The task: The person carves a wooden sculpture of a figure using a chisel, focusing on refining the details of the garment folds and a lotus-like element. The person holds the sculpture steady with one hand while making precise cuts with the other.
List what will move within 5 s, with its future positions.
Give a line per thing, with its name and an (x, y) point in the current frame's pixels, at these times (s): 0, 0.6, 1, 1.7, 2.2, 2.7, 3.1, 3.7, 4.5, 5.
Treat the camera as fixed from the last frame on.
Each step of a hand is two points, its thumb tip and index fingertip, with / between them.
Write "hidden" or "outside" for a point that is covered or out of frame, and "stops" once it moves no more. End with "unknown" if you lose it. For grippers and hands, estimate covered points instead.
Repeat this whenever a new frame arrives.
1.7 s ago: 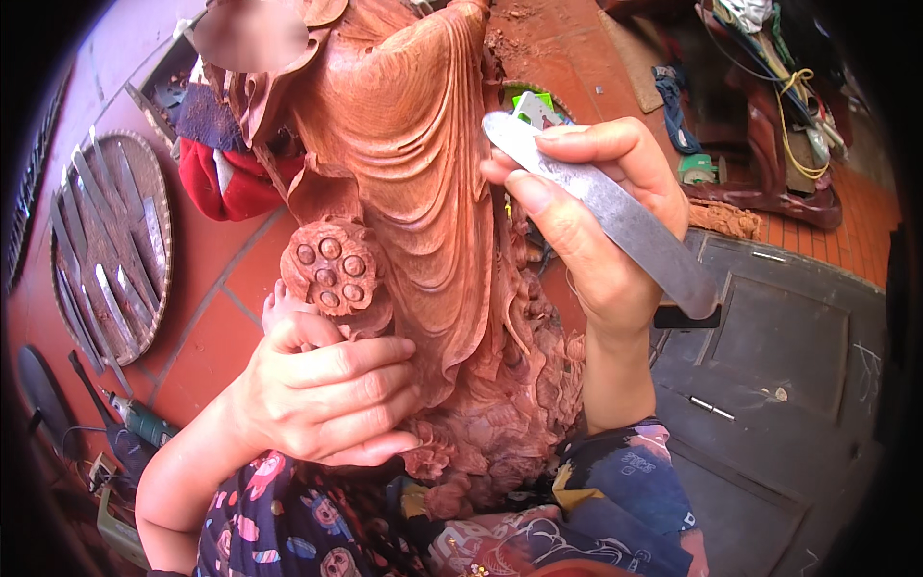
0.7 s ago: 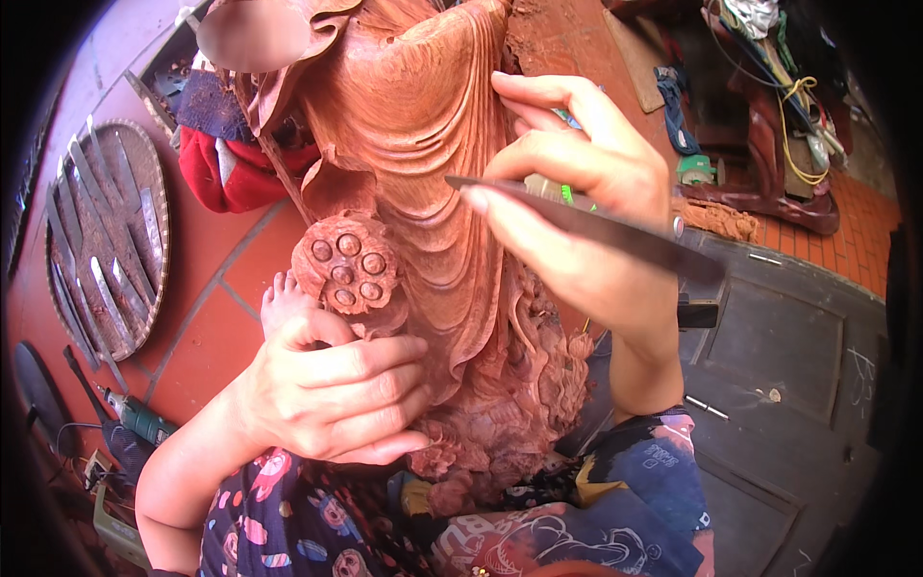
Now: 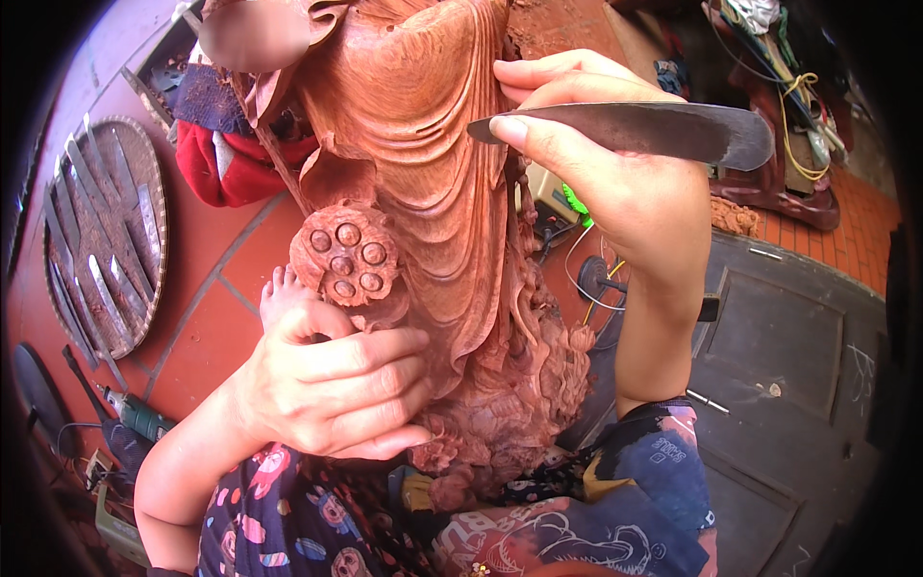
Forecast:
flat steel carving blade: (623, 127) (608, 120) (599, 158) (604, 200) (553, 220) (555, 241) (535, 238) (555, 246) (549, 258) (611, 215)
right hand: (496, 143)/(501, 130) (489, 149)/(497, 134) (490, 154)/(485, 141) (509, 172)/(526, 147) (489, 156)/(499, 144) (486, 162)/(498, 159) (483, 161)/(498, 162) (486, 181)/(488, 172) (490, 189)/(489, 177) (502, 152)/(517, 160)

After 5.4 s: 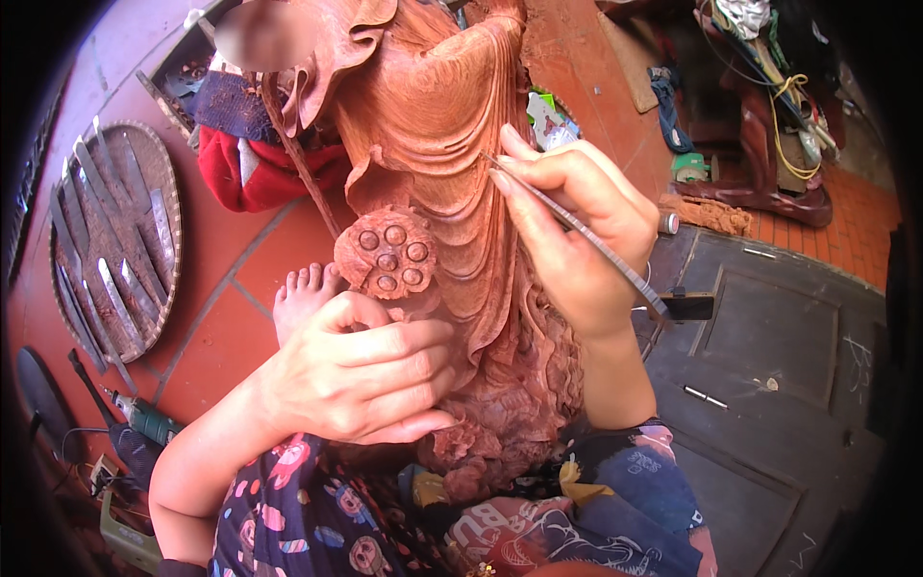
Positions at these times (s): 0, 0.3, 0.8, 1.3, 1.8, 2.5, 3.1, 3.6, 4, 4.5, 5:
flat steel carving blade: (583, 231) (593, 230) (567, 262) (527, 263) (506, 288) (482, 292) (492, 282) (494, 267) (496, 288) (624, 203) (587, 253)
left hand: (443, 410)/(448, 372) (444, 408)/(451, 371) (439, 412)/(443, 373) (421, 408)/(432, 371) (415, 414)/(425, 373) (417, 412)/(426, 373) (419, 409)/(431, 371) stops
right hand: (501, 171)/(511, 160) (503, 172)/(517, 164) (490, 190)/(501, 177) (486, 212)/(490, 190) (474, 215)/(480, 193) (461, 222)/(472, 195) (460, 223)/(468, 198) (471, 214)/(481, 204) (469, 219)/(475, 207) (527, 220)/(534, 187) (509, 232)/(505, 209)

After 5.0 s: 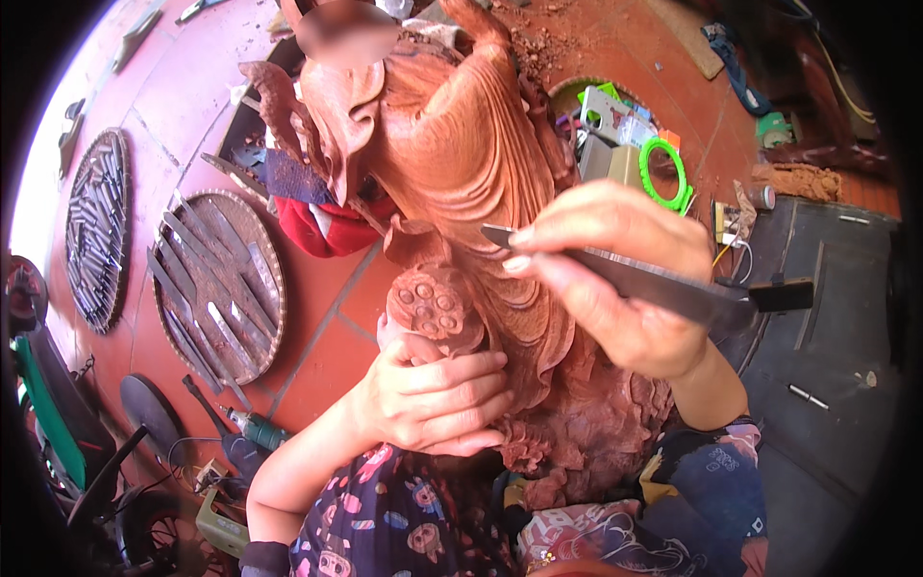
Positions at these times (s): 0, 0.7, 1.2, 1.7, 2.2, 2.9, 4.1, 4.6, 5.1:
flat steel carving blade: (620, 274) (604, 318) (605, 312) (534, 286) (583, 279) (548, 288) (564, 285) (527, 280) (599, 268)
left hand: (499, 421)/(504, 395) (548, 437)/(507, 430) (525, 446)/(527, 419) (521, 433)/(527, 416) (519, 434)/(526, 415) (519, 432)/(527, 414) (516, 439)/(524, 418) (512, 426)/(522, 416) (509, 429)/(524, 417)
right hand: (539, 264)/(527, 245) (607, 351)/(698, 249) (535, 271)/(541, 269) (485, 251)/(493, 233) (492, 238)/(506, 231) (499, 235)/(508, 224) (487, 241)/(496, 235) (478, 234)/(487, 227) (499, 231)/(508, 219)

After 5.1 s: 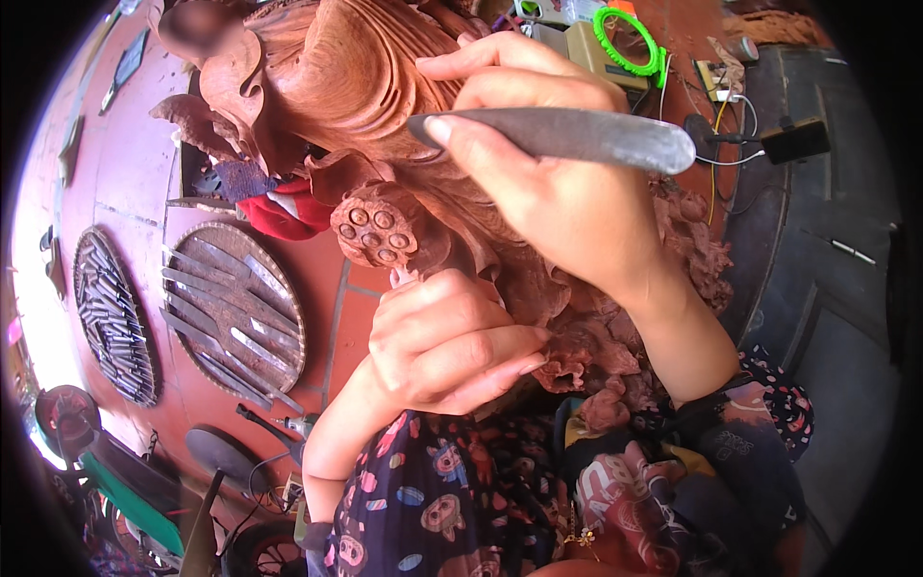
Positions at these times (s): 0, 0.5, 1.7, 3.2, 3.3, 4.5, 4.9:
flat steel carving blade: (555, 134) (535, 126) (514, 143) (569, 146) (563, 147) (534, 158) (696, 257)
left hand: (528, 351)/(538, 333) (530, 350)/(532, 328) (531, 347)/(535, 329) (545, 357)/(550, 334) (544, 357)/(550, 335) (543, 339)/(540, 325) (537, 376)/(504, 311)
right hand: (424, 137)/(427, 121) (434, 141)/(443, 127) (431, 148)/(438, 131) (444, 149)/(449, 131) (438, 153)/(443, 134) (446, 137)/(445, 120) (567, 310)/(563, 261)

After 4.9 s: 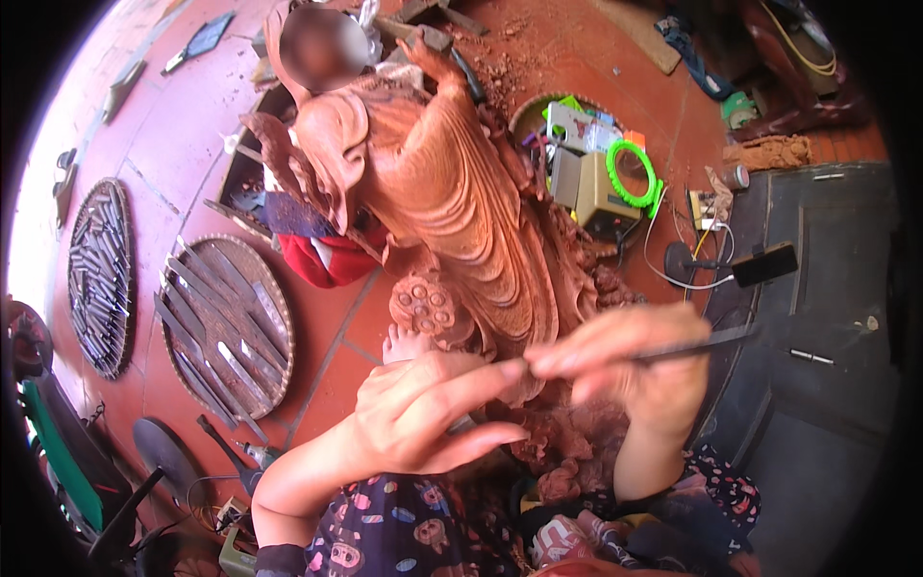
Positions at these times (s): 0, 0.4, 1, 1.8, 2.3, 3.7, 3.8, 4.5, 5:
flat steel carving blade: (646, 353) (644, 401) (595, 343) (520, 280) (556, 268) (559, 254) (595, 243) (553, 267) (562, 264)
left hand: (520, 435)/(508, 380) (537, 412)/(513, 385) (588, 438)/(553, 431) (530, 415)/(533, 400) (526, 414)/(535, 400) (531, 413)/(533, 397) stops
right hand: (559, 380)/(561, 348) (554, 447)/(541, 364) (543, 303)/(542, 271) (459, 247)/(467, 237) (483, 240)/(488, 232) (477, 231)/(488, 225) (491, 226)/(504, 219) (488, 237)/(495, 225) (487, 234)/(498, 225)

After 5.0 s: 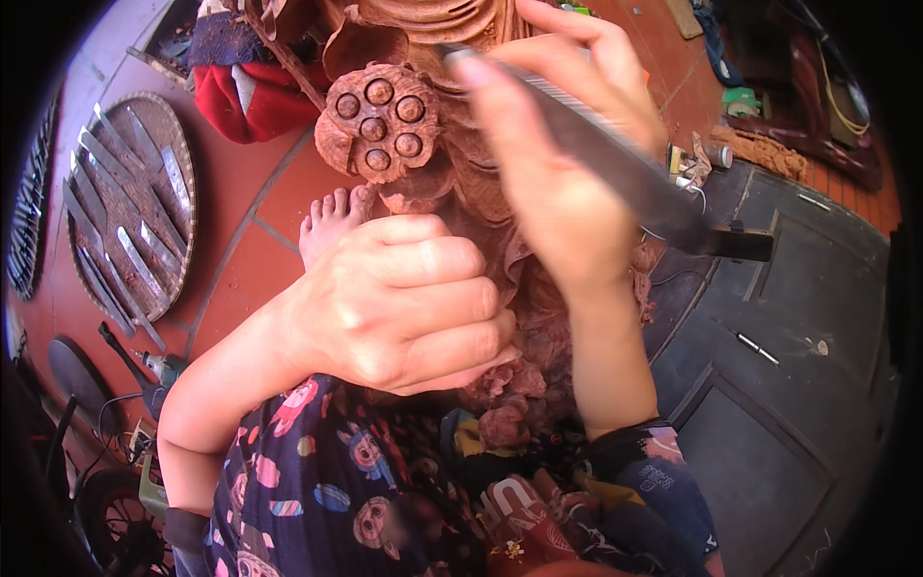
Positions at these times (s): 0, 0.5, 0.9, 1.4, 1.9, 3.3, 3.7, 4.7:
flat steel carving blade: (584, 137) (618, 122) (706, 119) (628, 89) hidden (657, 59) (639, 77) (640, 117)
left hand: (494, 333)/(504, 314) (481, 339)/(493, 322) (458, 334)/(479, 315) (322, 368)/(317, 308) (317, 277)/(325, 272) (320, 320)/(340, 321) (317, 308)/(339, 312) (357, 273)/(359, 274)
right hand: (485, 71)/(505, 62) (475, 72)/(498, 64) (611, 59)/(602, 57) (538, 32)/(555, 36) (507, 52)/(507, 33) (577, 15)/outside (546, 48)/(534, 4) (557, 114)/(542, 60)

